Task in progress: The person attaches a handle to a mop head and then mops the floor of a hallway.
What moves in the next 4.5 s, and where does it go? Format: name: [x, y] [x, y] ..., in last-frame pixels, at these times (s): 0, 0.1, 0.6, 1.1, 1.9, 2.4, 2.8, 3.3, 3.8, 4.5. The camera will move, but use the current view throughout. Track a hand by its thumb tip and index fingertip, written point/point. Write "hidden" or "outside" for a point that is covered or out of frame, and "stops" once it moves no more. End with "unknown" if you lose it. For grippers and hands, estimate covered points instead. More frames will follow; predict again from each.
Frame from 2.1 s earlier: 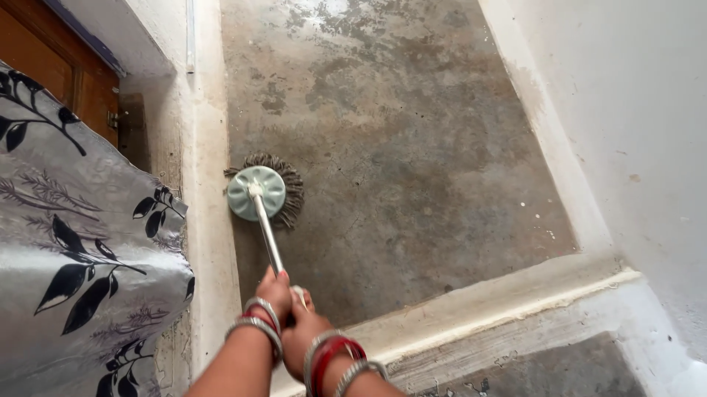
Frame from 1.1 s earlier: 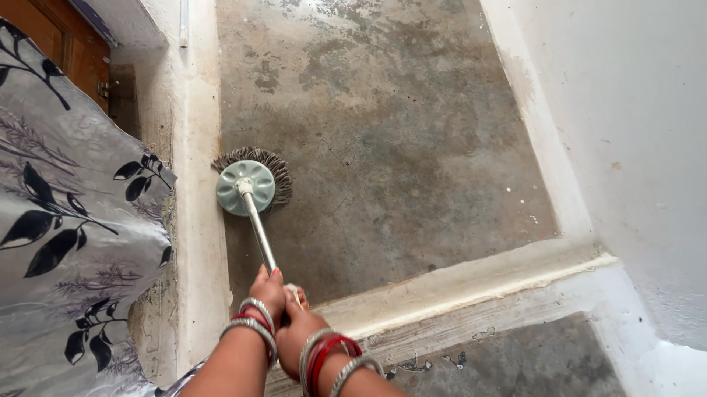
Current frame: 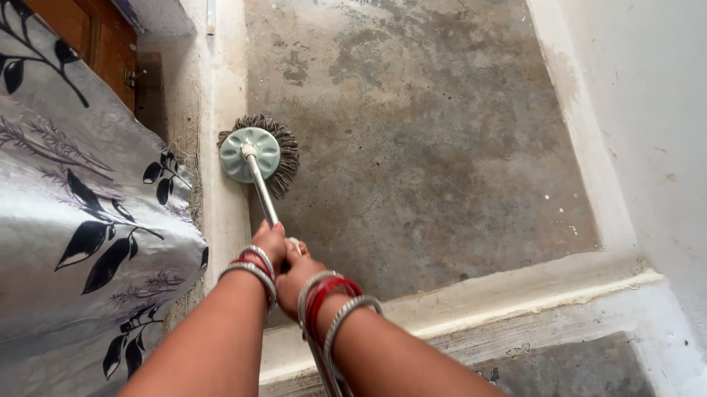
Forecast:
spin mop with round green head and steel handle: [253, 164] [251, 160] [241, 190] [244, 252] [244, 200] [250, 230] [268, 300] [254, 303] [232, 261] [264, 326]
left hand: [279, 226]/[282, 225] [278, 221]/[280, 217] [272, 256]/[275, 253] [284, 347]/[268, 333] [280, 257]/[283, 255] [282, 292]/[281, 289] [295, 383]/[297, 369] outside/[286, 384] [258, 324]/[267, 320] outside/[295, 388]
right hand: [281, 282]/[287, 248] [276, 274]/[282, 250] [279, 322]/[281, 282] outside/[302, 364] [288, 328]/[293, 293] [291, 380]/[290, 329] outside outside outside/[260, 382] outside

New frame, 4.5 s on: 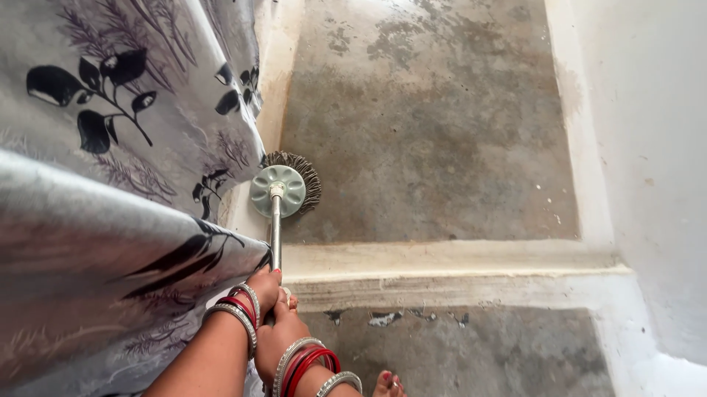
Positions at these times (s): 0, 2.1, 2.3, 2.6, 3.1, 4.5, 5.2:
spin mop with round green head and steel handle: [277, 202] [281, 285] [283, 273] [304, 237] [321, 266] [388, 252] [418, 306]
left hand: [280, 272]/[285, 268] [295, 390]/[291, 376] [301, 364]/[298, 353] [302, 303]/[305, 301] [323, 339]/[326, 338] [369, 302]/[370, 304] outside/[427, 393]

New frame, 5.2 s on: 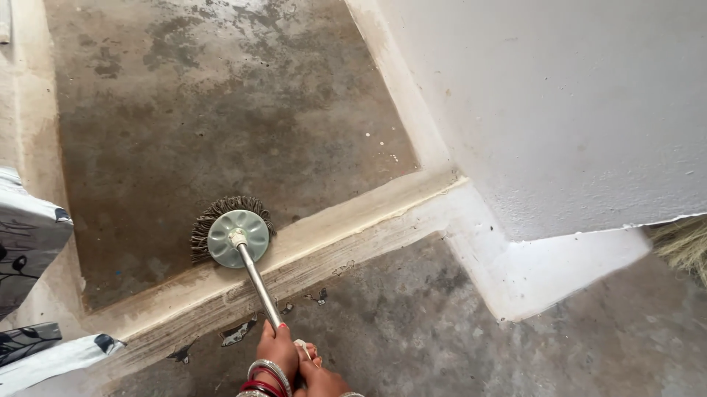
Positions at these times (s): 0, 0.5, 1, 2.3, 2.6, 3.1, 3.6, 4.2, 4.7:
spin mop with round green head and steel handle: [242, 248] [229, 189] [244, 185] [283, 196] [276, 182] [306, 193] [326, 184] [340, 161] [348, 172]
left hand: [281, 323]/[282, 317] [257, 254]/[258, 252] [271, 251]/[273, 250] [309, 261]/[312, 259] [304, 249]/[306, 247] [351, 259]/[349, 257] [369, 251]/[357, 246] [366, 223]/[362, 220] [383, 240]/[380, 237]
right hand: [300, 390]/[297, 342] [276, 295]/[269, 275] [294, 290]/[284, 278] [324, 313]/[323, 276] [323, 289]/[323, 259] [378, 310]/[368, 274] [396, 300]/[386, 266] [410, 258]/[402, 254] [419, 286]/[408, 263]

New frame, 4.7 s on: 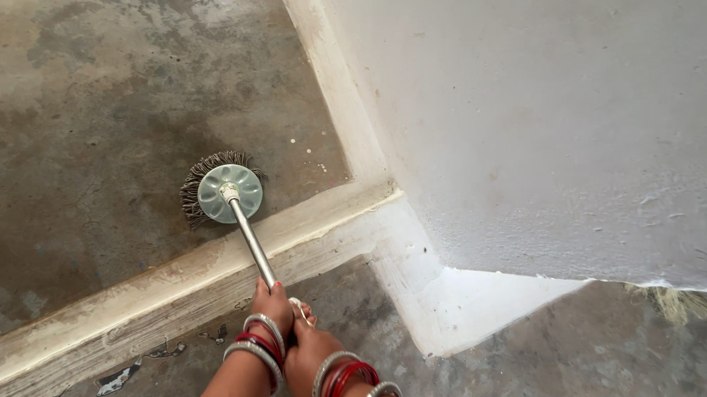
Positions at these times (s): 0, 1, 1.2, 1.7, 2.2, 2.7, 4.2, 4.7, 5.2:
spin mop with round green head and steel handle: [234, 203] [222, 149] [227, 157] [258, 195] [250, 169] [244, 150] [318, 207] [238, 103] outside
left hand: [277, 283]/[278, 277] [254, 219]/[255, 216] [262, 231]/[261, 226] [299, 283]/[284, 272] [289, 252]/[277, 243] [280, 215]/[277, 213] [357, 290]/[358, 288] unknown
right hand: [298, 347]/[296, 315] [268, 263]/[271, 248] [278, 276]/[277, 260] [322, 345]/[317, 328] [312, 306]/[306, 292] [300, 253]/[298, 248] [384, 365]/[381, 310] unknown

